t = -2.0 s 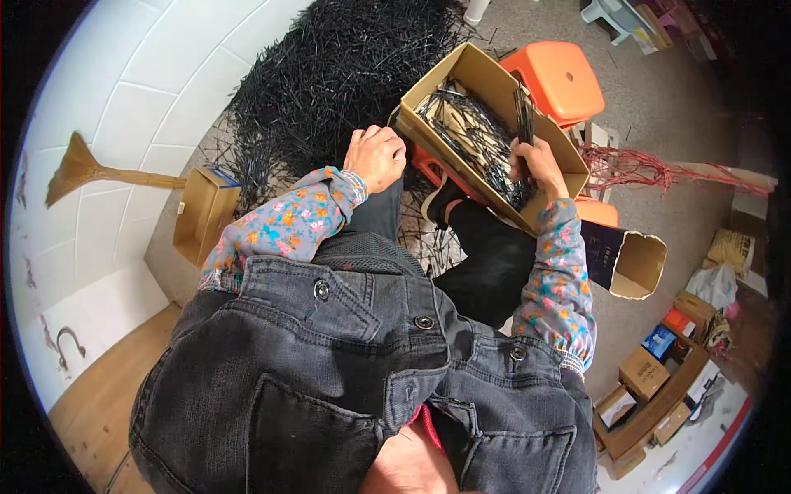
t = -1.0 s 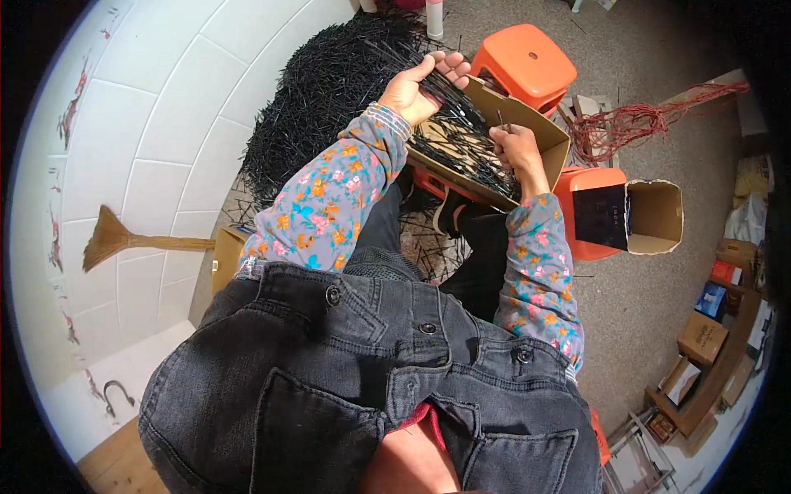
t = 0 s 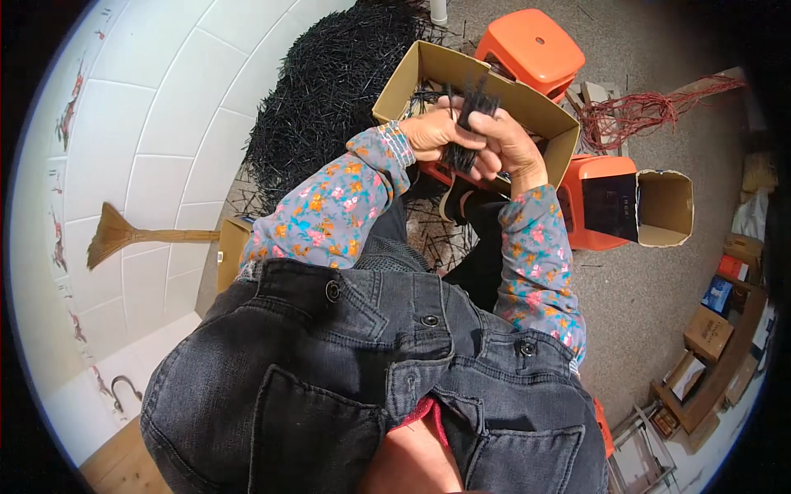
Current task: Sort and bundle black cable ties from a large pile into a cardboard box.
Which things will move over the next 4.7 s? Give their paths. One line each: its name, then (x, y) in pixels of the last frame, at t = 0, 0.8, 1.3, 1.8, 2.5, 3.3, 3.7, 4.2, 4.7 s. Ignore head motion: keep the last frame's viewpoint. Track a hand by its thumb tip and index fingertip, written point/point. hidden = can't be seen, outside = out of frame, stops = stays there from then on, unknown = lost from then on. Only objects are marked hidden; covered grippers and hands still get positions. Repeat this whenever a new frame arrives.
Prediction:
bundle of black cable ties: (470, 126) (471, 140) (455, 134) (438, 107) (439, 112) (441, 118) (435, 109) (444, 121) (449, 127)
small bunch of black cable ties: hidden hidden hidden (505, 102) (507, 102) (516, 101) (520, 103) stops
left hand: (484, 137)/(498, 140) (476, 163)/(484, 173) (464, 156)/(476, 171) (454, 122)/(470, 135) (457, 127)/(462, 131) (459, 134)/(474, 138) (452, 122)/(471, 131) (462, 139)/(477, 148) (463, 142)/(476, 149)
right hand: (477, 113)/(451, 117) (487, 100)/(469, 106) (554, 92)/(536, 99) (479, 112)/(477, 109) (481, 106)/(477, 105) (508, 89)/(492, 97) (496, 100)/(483, 107) (526, 84)/(512, 93) (492, 108)/(497, 116)

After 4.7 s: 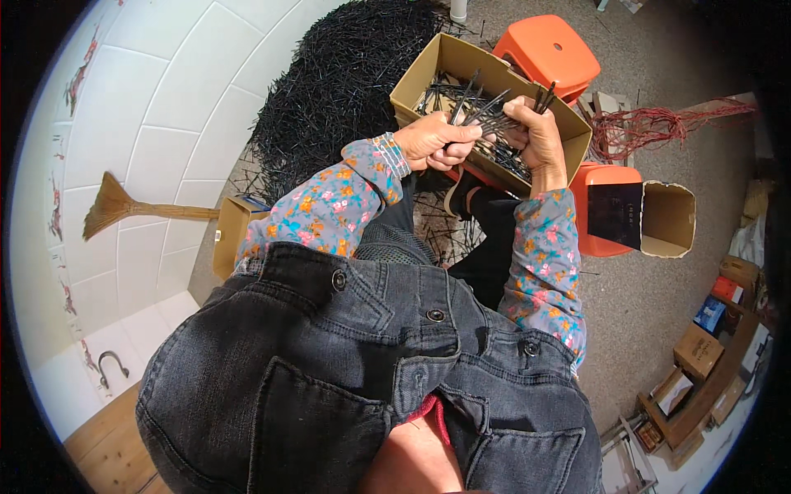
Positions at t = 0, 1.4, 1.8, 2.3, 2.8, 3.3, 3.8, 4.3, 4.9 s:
bundle of black cable ties: (467, 119) (465, 123) (468, 128) (473, 151) (468, 146) (466, 145) (479, 166) (482, 177) (470, 161)
small bunch of black cable ties: (543, 103) (564, 109) (554, 112) (539, 105) (552, 102) (560, 107) (522, 102) hidden hidden
left hand: (480, 134)/(491, 142) (477, 130)/(493, 132) (477, 135)/(493, 140) (479, 158)/(493, 169) (477, 148)/(495, 165) (477, 150)/(495, 166) (484, 165)/(499, 181) (482, 179)/(492, 196) (477, 167)/(489, 182)
right hand: (510, 105)/(514, 112) (551, 89)/(538, 101) (548, 85)/(531, 95) (511, 95)/(499, 102) (535, 90)/(524, 97) (544, 91)/(538, 96) (493, 99)/(498, 112) (476, 133)/(476, 134) (551, 90)/(547, 102)

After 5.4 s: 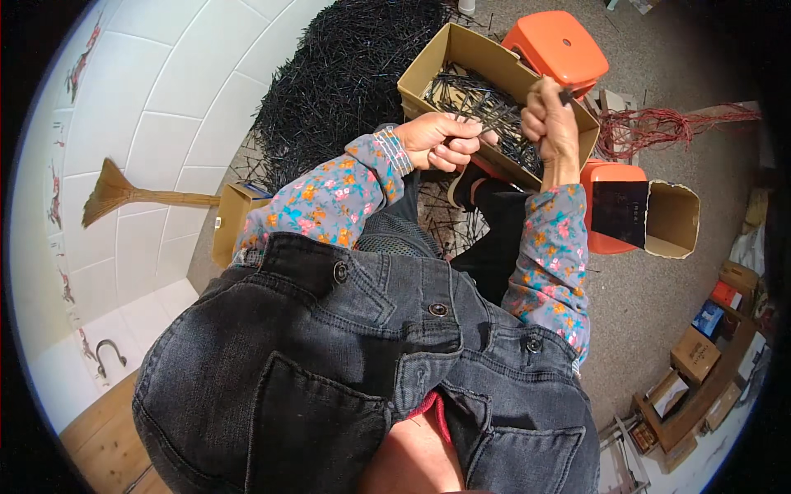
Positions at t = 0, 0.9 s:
small bunch of black cable ties: (562, 98) (580, 113)
left hand: (479, 126)/(492, 142) (477, 133)/(493, 124)
right hand: (548, 80)/(541, 93) (578, 87)/(574, 99)

